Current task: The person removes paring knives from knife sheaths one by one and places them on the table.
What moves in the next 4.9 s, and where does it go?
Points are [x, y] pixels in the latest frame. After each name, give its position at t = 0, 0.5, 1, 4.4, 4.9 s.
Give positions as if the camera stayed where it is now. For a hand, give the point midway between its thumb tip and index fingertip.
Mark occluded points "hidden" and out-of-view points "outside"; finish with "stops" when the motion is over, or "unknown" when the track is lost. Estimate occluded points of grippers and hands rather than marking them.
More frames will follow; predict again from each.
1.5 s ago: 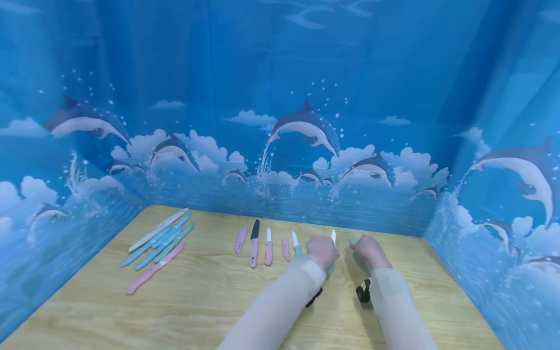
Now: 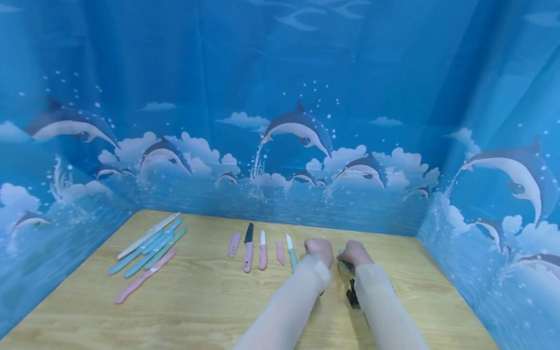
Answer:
pink-handled paring knife: [140, 282] [140, 282] [140, 282] hidden [229, 250]
pink knife sheath: [165, 259] [165, 259] [165, 259] hidden [246, 242]
left hand: [323, 254] [321, 243] [273, 227] unknown
right hand: [341, 261] [340, 260] [342, 260] [348, 236] [320, 239]

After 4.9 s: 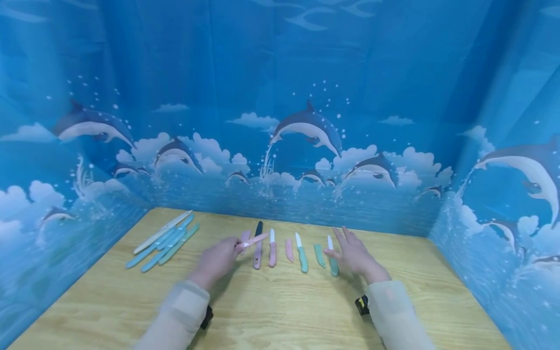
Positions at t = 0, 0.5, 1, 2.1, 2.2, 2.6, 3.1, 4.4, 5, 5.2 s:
pink-handled paring knife: [240, 247] [279, 253] [291, 261] [295, 265] stops
pink knife sheath: [256, 239] [299, 250] [305, 263] [308, 264] stops
left hand: [241, 250] [279, 255] [292, 263] [298, 265] stops
right hand: [329, 238] [313, 246] [302, 261] [301, 267] stops

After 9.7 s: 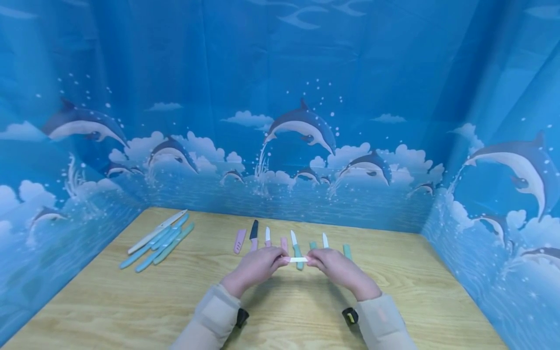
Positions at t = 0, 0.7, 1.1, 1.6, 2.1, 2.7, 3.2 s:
pink-handled paring knife: [290, 260] [289, 259] [290, 259] [289, 259] [281, 252] [286, 247] [330, 235]
pink knife sheath: [311, 260] [311, 259] [312, 259] [313, 259] [324, 250] [342, 241] [370, 237]
left hand: [288, 262] [287, 262] [286, 262] [286, 262] [276, 255] [283, 254] [329, 243]
right hand: [306, 263] [307, 263] [308, 263] [309, 262] [321, 256] [338, 241] [367, 235]

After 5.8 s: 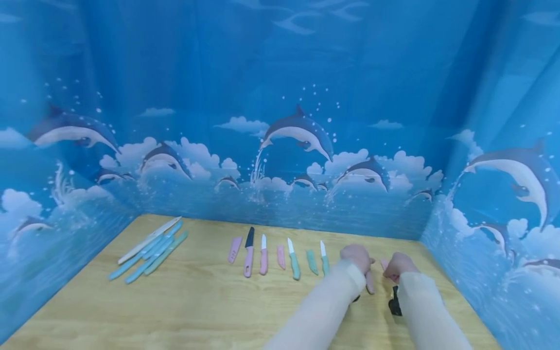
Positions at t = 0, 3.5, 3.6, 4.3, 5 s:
green paring knife with sheath: [166, 254] [193, 239] [204, 243] [260, 260] [275, 278]
left hand: [369, 267] [190, 248] [200, 249] [253, 268] [271, 282]

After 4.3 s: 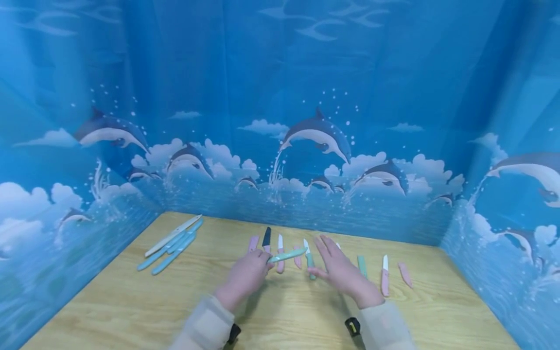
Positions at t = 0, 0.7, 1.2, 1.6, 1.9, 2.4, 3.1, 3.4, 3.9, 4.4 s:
green paring knife with sheath: [279, 257] [294, 275] stops
left hand: [271, 265] [289, 279] [293, 283] stops
right hand: [311, 253] [295, 273] [301, 281] [298, 281] [298, 282] stops

